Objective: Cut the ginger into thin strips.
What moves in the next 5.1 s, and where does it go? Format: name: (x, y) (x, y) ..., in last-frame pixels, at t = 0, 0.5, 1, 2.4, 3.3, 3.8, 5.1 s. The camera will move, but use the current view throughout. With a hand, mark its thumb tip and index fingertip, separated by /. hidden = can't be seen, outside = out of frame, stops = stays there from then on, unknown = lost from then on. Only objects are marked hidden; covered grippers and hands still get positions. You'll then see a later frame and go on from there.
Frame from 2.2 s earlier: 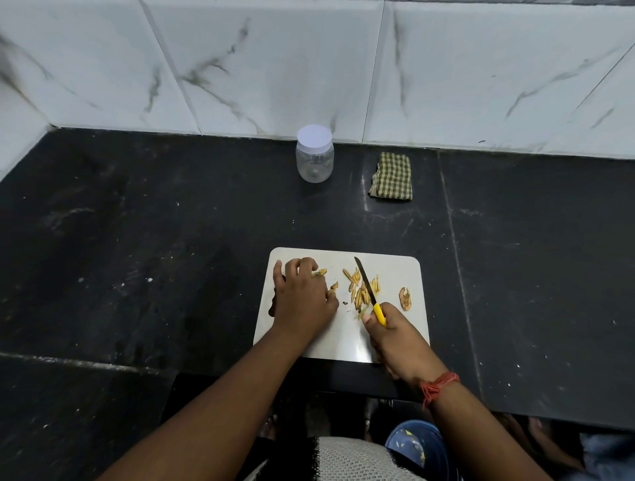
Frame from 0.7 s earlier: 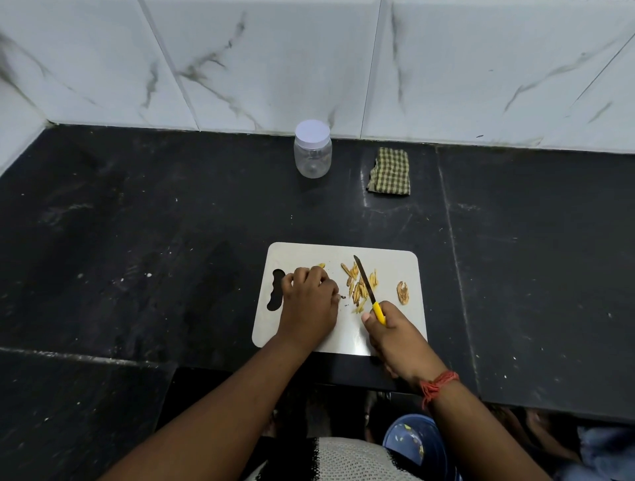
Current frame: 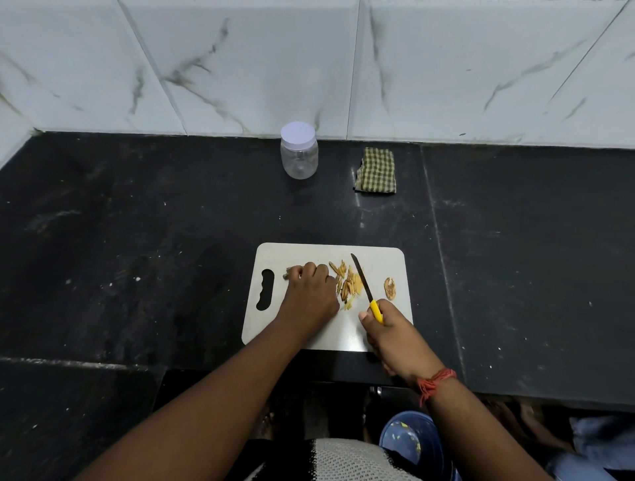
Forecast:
yellow-handled knife: (369, 295) (437, 294) (448, 298) (336, 309) (325, 304) (325, 304) (332, 328)
yellow ginger slice: hidden (304, 282) (304, 282) (315, 290) stops
left hand: (330, 289)/(324, 287) (390, 295)/(383, 290) (387, 297)/(388, 296) (313, 292)/(311, 280) (316, 292)/(313, 282) (310, 288)/(312, 284) (310, 284)/(309, 288)
right hand: (362, 308)/(369, 322) (421, 309)/(429, 326) (433, 313)/(440, 331) (336, 325)/(339, 334) (330, 325)/(332, 330) (333, 331)/(332, 334) (343, 362)/(340, 361)

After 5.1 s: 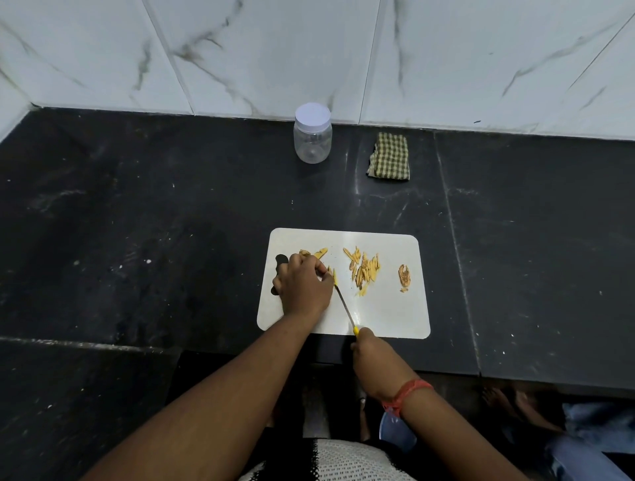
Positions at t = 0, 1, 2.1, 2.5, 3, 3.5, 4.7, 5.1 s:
yellow-handled knife: (348, 313) (349, 301) (343, 301) (344, 302) (341, 302) (359, 323) (347, 292) (344, 290)
right hand: (359, 346)/(356, 345) (353, 324)/(355, 329) (351, 329)/(349, 332) (355, 334)/(349, 332) (352, 338)/(346, 333) (358, 346)/(360, 352) (352, 313)/(356, 317) (350, 314)/(351, 315)

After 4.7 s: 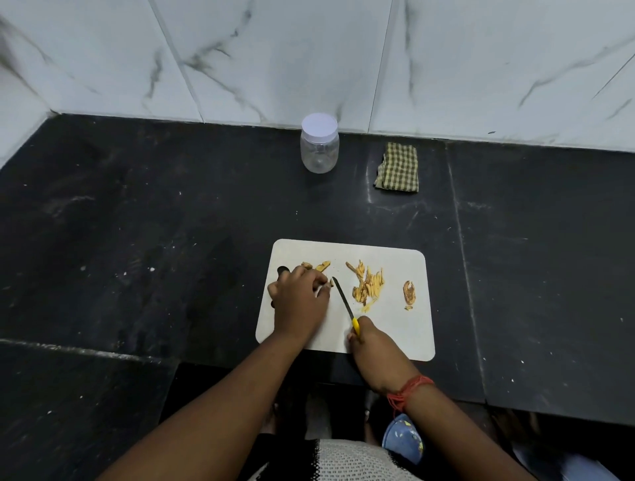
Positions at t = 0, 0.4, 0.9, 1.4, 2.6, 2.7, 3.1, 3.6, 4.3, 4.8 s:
yellow-handled knife: (348, 309) (345, 307) (343, 305) (346, 322) (374, 292) (371, 290) (369, 294) (367, 289) (356, 300) (347, 298)
elongated ginger slice: (322, 266) (322, 266) (322, 266) (322, 266) (324, 267) (326, 268) (329, 272) (332, 277) (336, 285) (337, 284)
left hand: (324, 283)/(325, 281) (324, 282)/(326, 280) (324, 283)/(325, 282) (323, 283)/(325, 282) (316, 276)/(313, 270) (323, 275)/(317, 273) (330, 271)/(327, 265) (329, 275)/(333, 264) (330, 278)/(331, 276) (331, 278)/(330, 277)
right hand: (352, 332)/(356, 336) (351, 333)/(352, 333) (354, 337)/(351, 334) (357, 355)/(351, 354) (369, 314)/(374, 326) (367, 310)/(368, 319) (365, 315)/(367, 323) (363, 308)/(361, 312) (356, 319)/(361, 327) (351, 318)/(352, 320)

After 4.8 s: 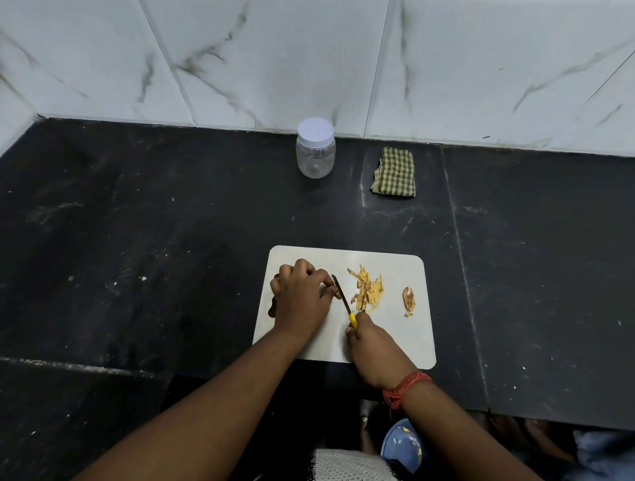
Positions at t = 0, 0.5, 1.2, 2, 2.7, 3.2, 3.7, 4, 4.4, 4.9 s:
yellow-handled knife: (346, 305) (343, 303) (345, 304) (357, 332) (355, 325) (353, 324) (366, 347) (387, 320) (446, 301) (446, 299)
elongated ginger slice: (335, 292) (336, 290) (336, 291) (342, 307) (341, 297) (340, 290) stops
left hand: (329, 285)/(328, 284) (326, 285)/(328, 283) (325, 287)/(326, 285) (326, 284)/(326, 283) (331, 303)/(329, 297) (335, 300)/(333, 298) (333, 300)/(333, 300) (340, 308)/(337, 309) (396, 299)/(398, 295) (372, 287)/(376, 283)
right hand: (350, 327)/(352, 328) (355, 333)/(354, 324) (353, 334)/(351, 327) (371, 367)/(364, 364) (354, 348)/(360, 358) (366, 362)/(358, 357) (365, 371)/(367, 377) (380, 344)/(388, 359) (431, 320)/(433, 333) (432, 319)/(433, 332)

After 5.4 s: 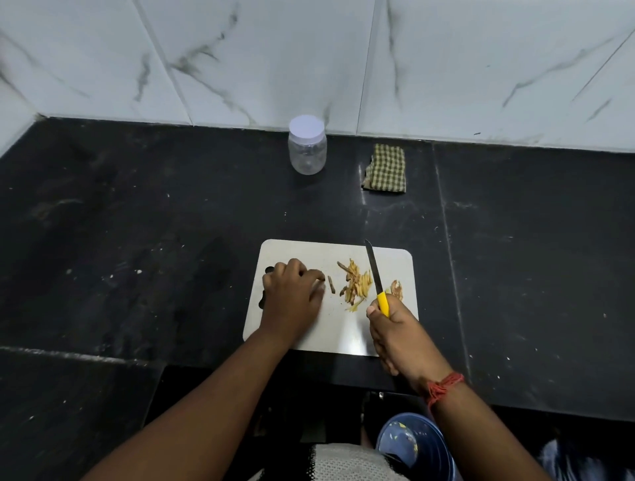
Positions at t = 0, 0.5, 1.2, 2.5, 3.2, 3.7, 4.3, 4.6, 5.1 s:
yellow-handled knife: (378, 284) (379, 284) (370, 291) (339, 297) (335, 295) (338, 303) (365, 303) (374, 292) (347, 282)
left hand: (317, 285)/(318, 281) (333, 282)/(332, 274) (335, 284)/(337, 267) (321, 276)/(324, 273) (324, 275)/(322, 273) (321, 274)/(321, 274) (333, 275)/(332, 273) (330, 272)/(332, 268) (280, 281)/(283, 269)
right hand: (370, 305)/(371, 318) (370, 304)/(369, 317) (364, 309)/(366, 322) (339, 315)/(344, 321) (341, 323)/(342, 321) (339, 331)/(340, 331) (359, 321)/(363, 337) (368, 311)/(369, 327) (341, 299)/(346, 318)

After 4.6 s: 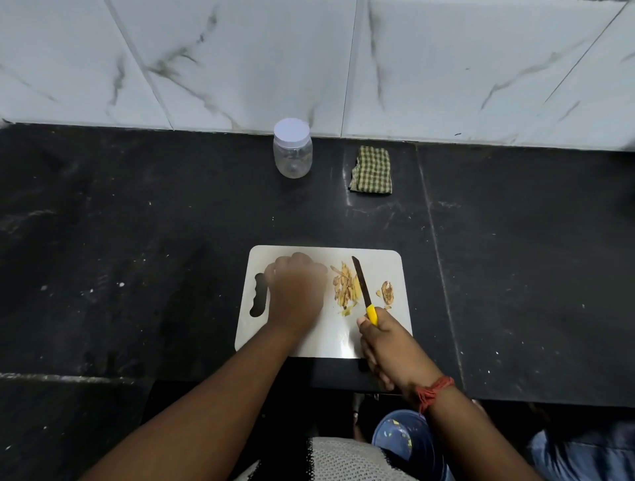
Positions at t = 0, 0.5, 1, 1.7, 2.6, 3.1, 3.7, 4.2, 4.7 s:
yellow-handled knife: (366, 296) (339, 286) (336, 288) (333, 293) (323, 298) stops
brown ginger chunk: hidden (278, 282) (294, 278) (311, 283) stops
left hand: (321, 277)/(322, 272) (270, 288)/(274, 275) (293, 279)/(294, 265) (310, 282)/(305, 277) (303, 278)/(307, 275) stops
right hand: (361, 315)/(363, 330) (334, 304)/(340, 322) (330, 307)/(334, 322) (329, 313)/(334, 326) (320, 316)/(324, 327) stops

